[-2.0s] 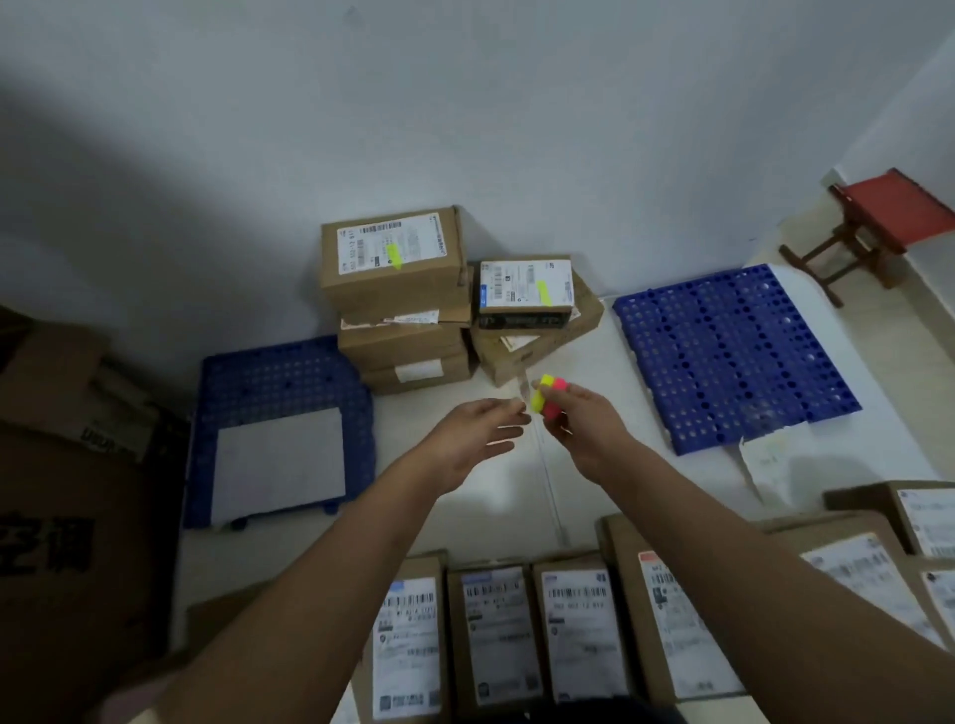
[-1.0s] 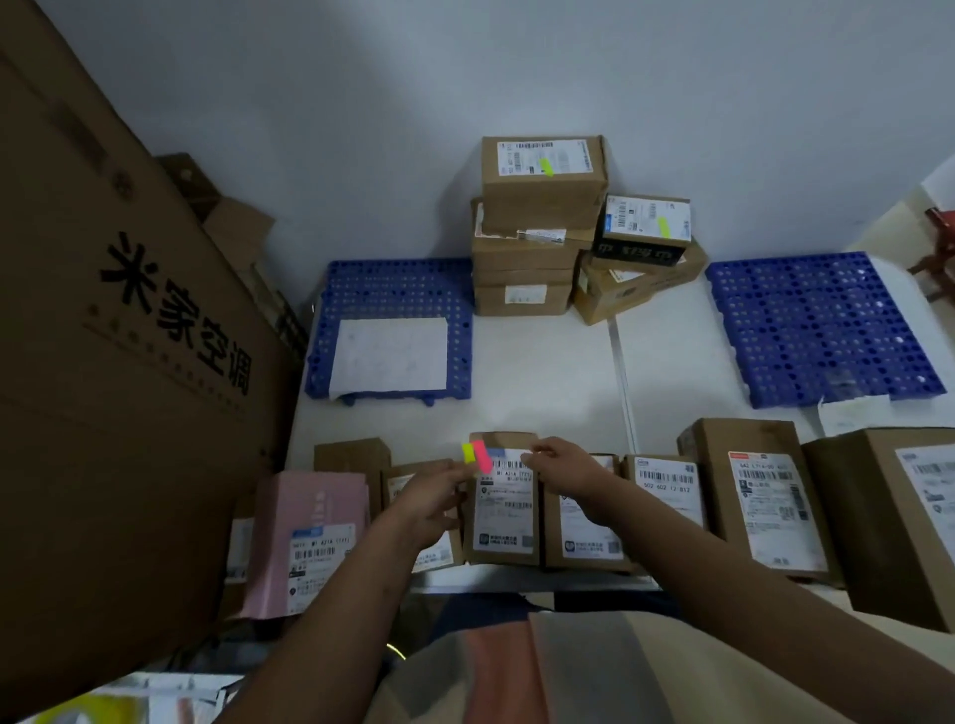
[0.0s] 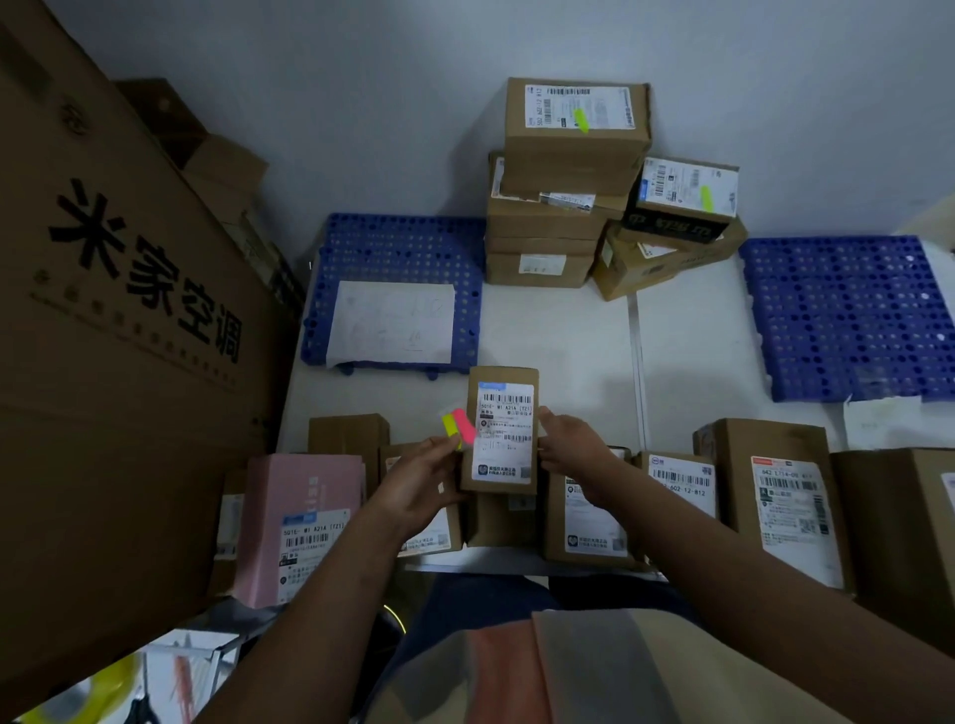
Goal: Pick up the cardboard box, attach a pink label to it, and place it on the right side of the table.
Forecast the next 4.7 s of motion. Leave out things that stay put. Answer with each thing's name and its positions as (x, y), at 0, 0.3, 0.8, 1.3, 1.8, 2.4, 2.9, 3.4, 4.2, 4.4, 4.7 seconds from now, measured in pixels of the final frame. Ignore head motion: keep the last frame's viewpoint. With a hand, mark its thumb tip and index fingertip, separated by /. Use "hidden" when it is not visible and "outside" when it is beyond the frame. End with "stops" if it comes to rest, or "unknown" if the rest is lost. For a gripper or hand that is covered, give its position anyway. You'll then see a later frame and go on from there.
yellow and pink sticky label pad: (458, 427) (452, 435) (499, 415) (500, 423) (498, 411) (475, 409) (433, 453) (438, 449) (442, 433) (452, 424) (463, 359)
small cardboard box with blue-marked shipping label: (501, 430) (505, 447) (505, 447) (505, 447) (505, 447) (505, 447) (505, 447) (505, 447) (505, 447) (498, 442) (511, 393)
pink sticky label: hidden hidden hidden hidden hidden (521, 400) (502, 468) (499, 468) (508, 473) (500, 467) (501, 421)
left hand: (462, 440)/(468, 444) (459, 448)/(460, 451) (500, 435)/(506, 443) (503, 416)/(512, 422) (503, 410)/(512, 407) (478, 407)/(486, 406) (437, 449)/(441, 449) (443, 449)/(449, 450) (451, 432)/(455, 431) (462, 422)/(468, 431) (475, 346)/(475, 367)
right hand: (539, 406)/(528, 439) (544, 425)/(545, 423) (510, 425)/(506, 424) (517, 422)/(511, 432) (519, 411)/(510, 418) (531, 409)/(524, 415) (516, 467)/(520, 482) (501, 464)/(518, 472) (550, 411)/(553, 419) (526, 410)/(535, 407) (536, 369)/(521, 392)

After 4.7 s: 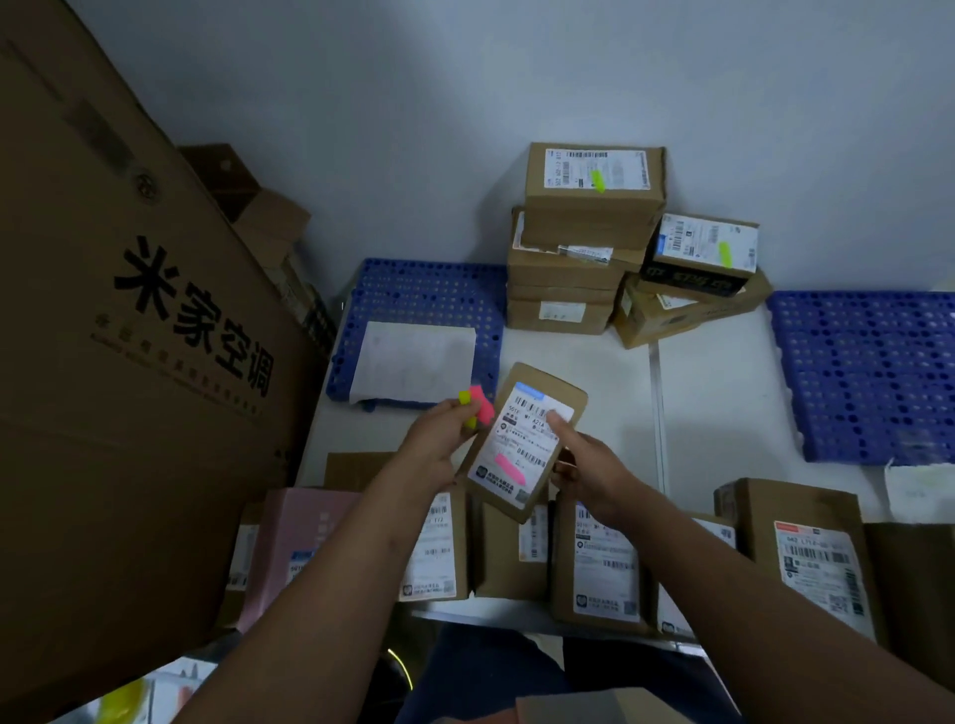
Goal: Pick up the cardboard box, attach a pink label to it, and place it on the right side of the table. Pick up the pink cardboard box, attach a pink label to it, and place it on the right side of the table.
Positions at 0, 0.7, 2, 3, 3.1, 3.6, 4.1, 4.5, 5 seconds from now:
yellow and pink sticky label pad: (476, 405) (545, 371) (569, 484) (660, 500) (653, 501) (508, 463) (452, 476) (398, 540) (404, 520)
small cardboard box with blue-marked shipping label: (522, 440) (678, 354) (670, 357) stops
pink cardboard box: (298, 549) (298, 549) (298, 549) (298, 549) (298, 549) (298, 549) (310, 568) (330, 557) (361, 532)
pink sticky label: (510, 469) (656, 356) stops
left hand: (488, 393)/(486, 413) (551, 369)/(553, 373) (579, 482)/(575, 486) (673, 507)/(670, 508) (665, 503)/(664, 506) (483, 455)/(481, 450) (362, 525)/(322, 453) (325, 498)/(295, 479) (351, 469)/(338, 445)
right hand: (548, 418)/(534, 439) (691, 354)/(683, 362) (680, 596)/(652, 482) (728, 501)/(738, 480) (697, 490)/(691, 489) (519, 451)/(513, 455) (459, 466)/(455, 470) (401, 528)/(394, 530) (403, 512)/(395, 510)

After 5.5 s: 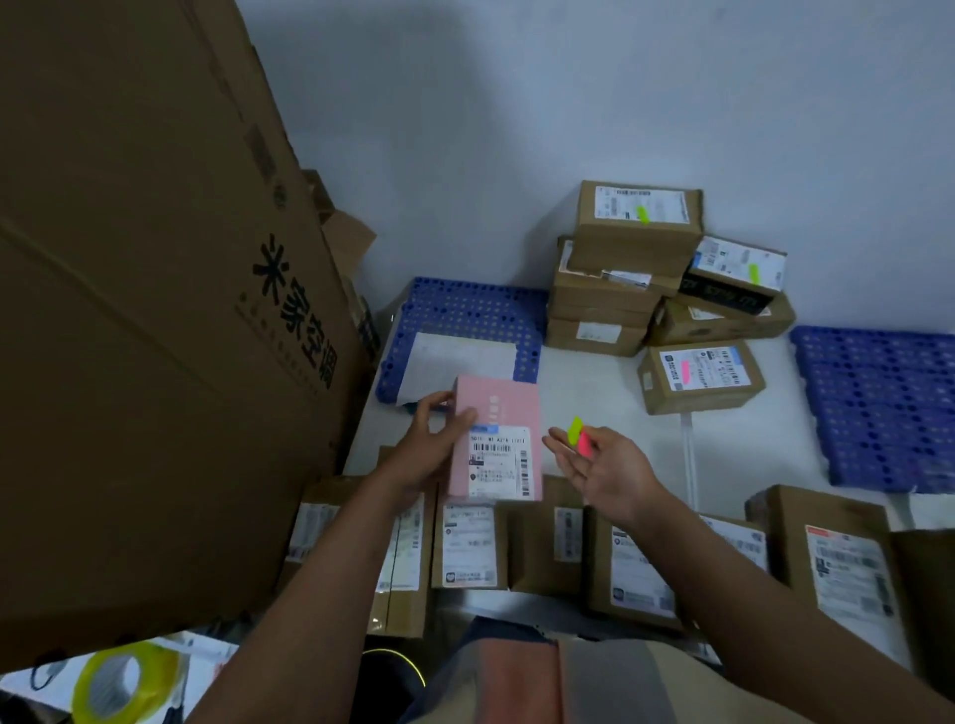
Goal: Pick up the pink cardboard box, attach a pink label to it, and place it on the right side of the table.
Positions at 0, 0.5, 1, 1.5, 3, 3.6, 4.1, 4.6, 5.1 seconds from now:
yellow and pink sticky label pad: (580, 437) (608, 447) (563, 486) (537, 490) (519, 452) (440, 465) (492, 453) (429, 472) (436, 483)
pink cardboard box: (495, 439) (534, 434) (485, 489) (484, 502) stops
pink sticky label: hidden hidden hidden hidden hidden (512, 471) (511, 459) (489, 519) (478, 533)
left hand: (477, 414)/(458, 396) (506, 407)/(491, 387) (466, 466)/(443, 454) (474, 463)/(478, 463) (525, 458)/(529, 456) (453, 469)/(450, 456) (500, 459)/(508, 467) (439, 470)/(446, 479) (443, 488)/(447, 489)
right hand: (578, 433)/(568, 431) (610, 440)/(597, 436) (565, 476)/(554, 478) (546, 477)/(539, 479) (544, 453)/(533, 461) (517, 468)/(521, 491) (516, 455)/(512, 475) (497, 514)/(502, 532) (485, 531)/(491, 551)

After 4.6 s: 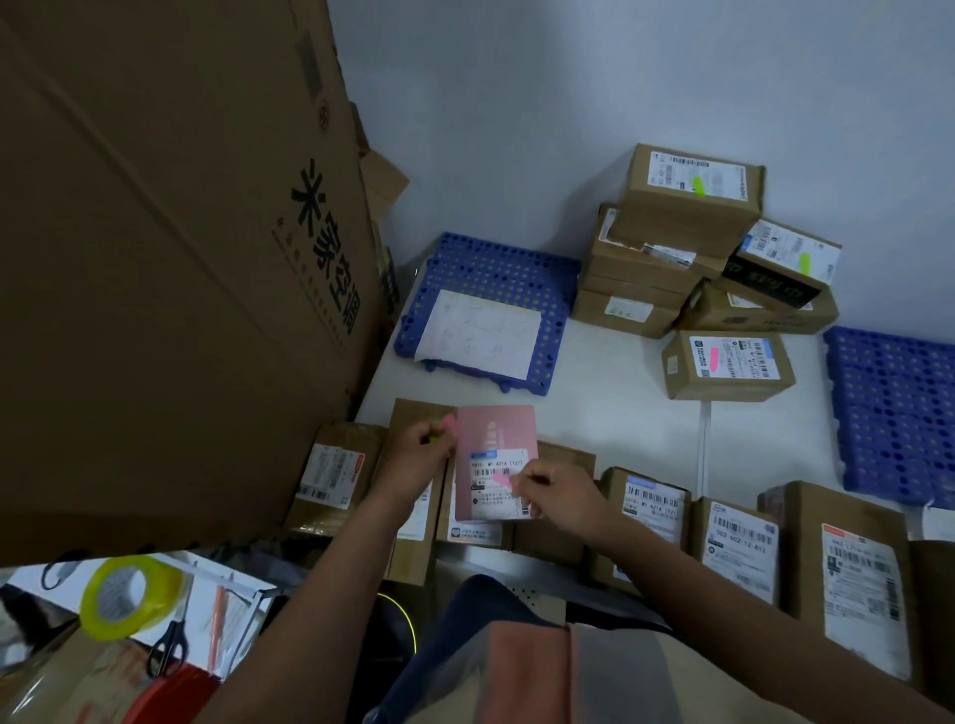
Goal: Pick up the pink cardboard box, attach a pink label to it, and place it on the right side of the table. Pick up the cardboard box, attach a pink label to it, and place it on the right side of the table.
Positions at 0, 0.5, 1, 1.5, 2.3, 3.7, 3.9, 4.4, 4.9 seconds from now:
yellow and pink sticky label pad: (448, 427) (452, 439) (450, 439) (461, 423) (609, 360) (583, 411) (554, 428) (547, 443) (556, 473)
pink cardboard box: (495, 463) (495, 463) (495, 463) (507, 440) (768, 356) (767, 343) stops
pink sticky label: (504, 479) (490, 492) (495, 496) (505, 464) (770, 363) (743, 327) stops
left hand: (458, 426)/(464, 436) (460, 445)/(463, 446) (459, 442)/(462, 443) (472, 425)/(476, 427) (615, 358)/(618, 366) (592, 423)/(594, 408) (564, 445)/(551, 406) (515, 439)/(517, 440) (481, 491)/(463, 449)
right hand: (512, 476)/(516, 494) (497, 491)/(501, 511) (502, 456)/(514, 490) (547, 437)/(545, 433) (809, 357)/(786, 378) (598, 410)/(589, 410) (561, 433)/(554, 433) (552, 440)/(548, 434) (561, 468)/(555, 464)

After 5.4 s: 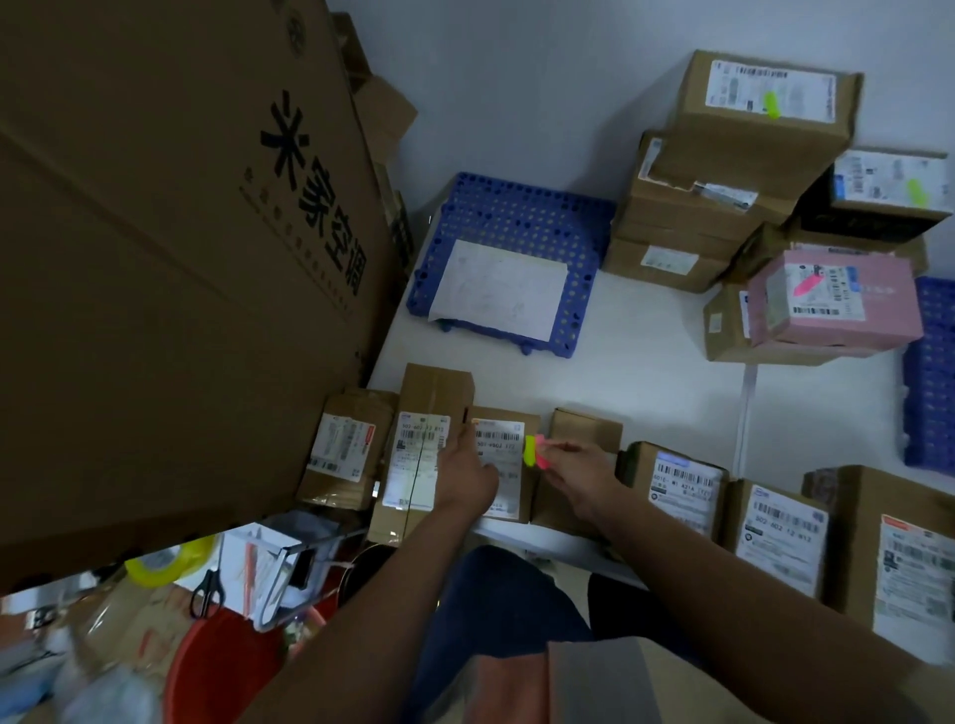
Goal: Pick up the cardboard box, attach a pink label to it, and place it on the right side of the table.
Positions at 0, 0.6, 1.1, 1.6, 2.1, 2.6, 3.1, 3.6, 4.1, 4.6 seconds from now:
yellow and pink sticky label pad: (536, 451) (540, 433) (597, 385) (753, 379) (811, 446) (792, 451) (729, 435) (660, 409) (658, 418) (660, 423)
small cardboard box with orange-marked shipping label: (500, 464) (507, 461) (562, 402) (635, 373) (706, 481) (708, 489) stops
pink sticky label: hidden hidden hidden hidden hidden hidden hidden (764, 481) (711, 529) (709, 527)
left hand: (486, 464)/(471, 426) (485, 424)/(485, 414) (557, 416)/(539, 346) (607, 403)/(581, 326) (675, 501)/(658, 422) (649, 403)/(643, 389) (711, 432)/(709, 433) (651, 412)/(655, 416) (650, 420)/(654, 426) (651, 424)/(655, 431)
right hand: (535, 448)/(535, 444) (540, 432)/(536, 431) (600, 377)/(591, 387) (750, 379)/(739, 374) (809, 442)/(803, 439) (794, 445)/(791, 447) (755, 439)/(747, 435) (750, 478)/(741, 479) (705, 513)/(721, 490) (685, 494)/(701, 467)

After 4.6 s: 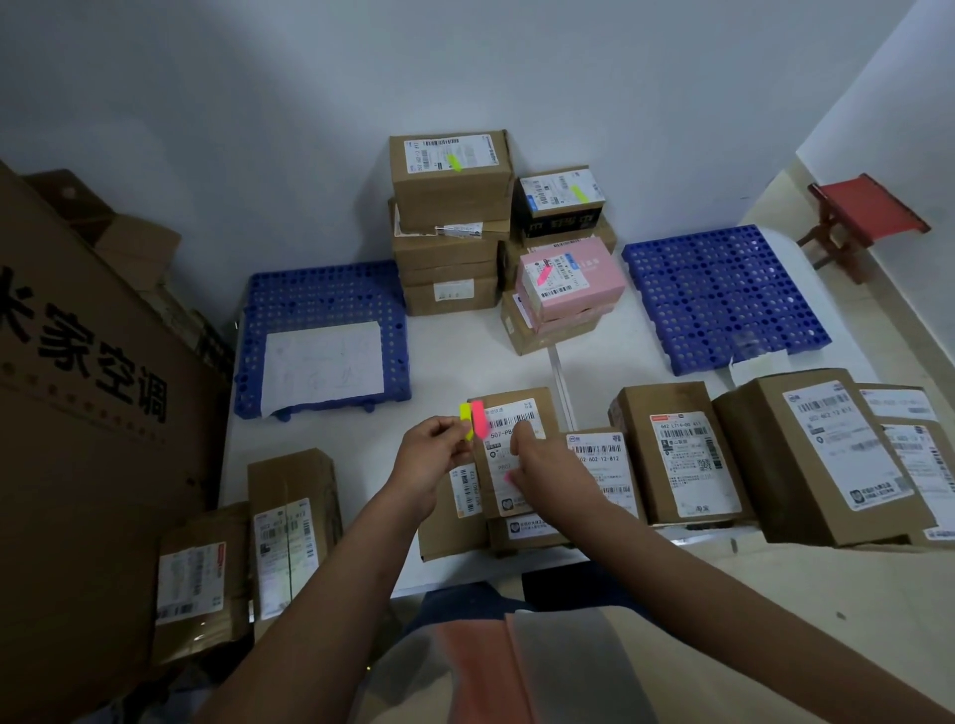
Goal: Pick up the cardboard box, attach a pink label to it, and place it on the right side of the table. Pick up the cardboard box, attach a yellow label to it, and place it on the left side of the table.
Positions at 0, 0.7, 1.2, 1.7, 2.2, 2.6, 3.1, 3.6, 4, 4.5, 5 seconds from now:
yellow and pink sticky label pad: (473, 419) (511, 402) (555, 413) (550, 369) (653, 290) (647, 243) (568, 309) (431, 404) (428, 424) (423, 418) (466, 380)
small cardboard box with orange-marked shipping label: (519, 454) (519, 454) (492, 432) (497, 385) (555, 260) (583, 231) stops
long taped cardboard box: (293, 542) (293, 542) (293, 542) (293, 542) (293, 542) (293, 542) (293, 542) (293, 542) (296, 552) (352, 456) (413, 398)
pink sticky label: (525, 482) (522, 481) (476, 440) (490, 398) (581, 254) (614, 220) stops
left hand: (466, 423)/(472, 428) (502, 405)/(508, 405) (477, 408)/(456, 399) (475, 381)/(459, 358) (569, 261)/(554, 277) (591, 262)/(587, 261) (487, 340)/(486, 340) (311, 507)/(276, 487) (350, 550)/(308, 502) (388, 462)/(303, 427) (420, 445)/(378, 391)
right hand: (510, 467)/(514, 440) (528, 400)/(518, 413) (552, 418)/(547, 433) (548, 372)/(540, 381) (645, 297)/(637, 292) (643, 243)/(629, 244) (563, 308)/(558, 314) (429, 402)/(425, 416) (427, 422)/(424, 438) (424, 419)/(417, 432) (459, 375)/(443, 378)

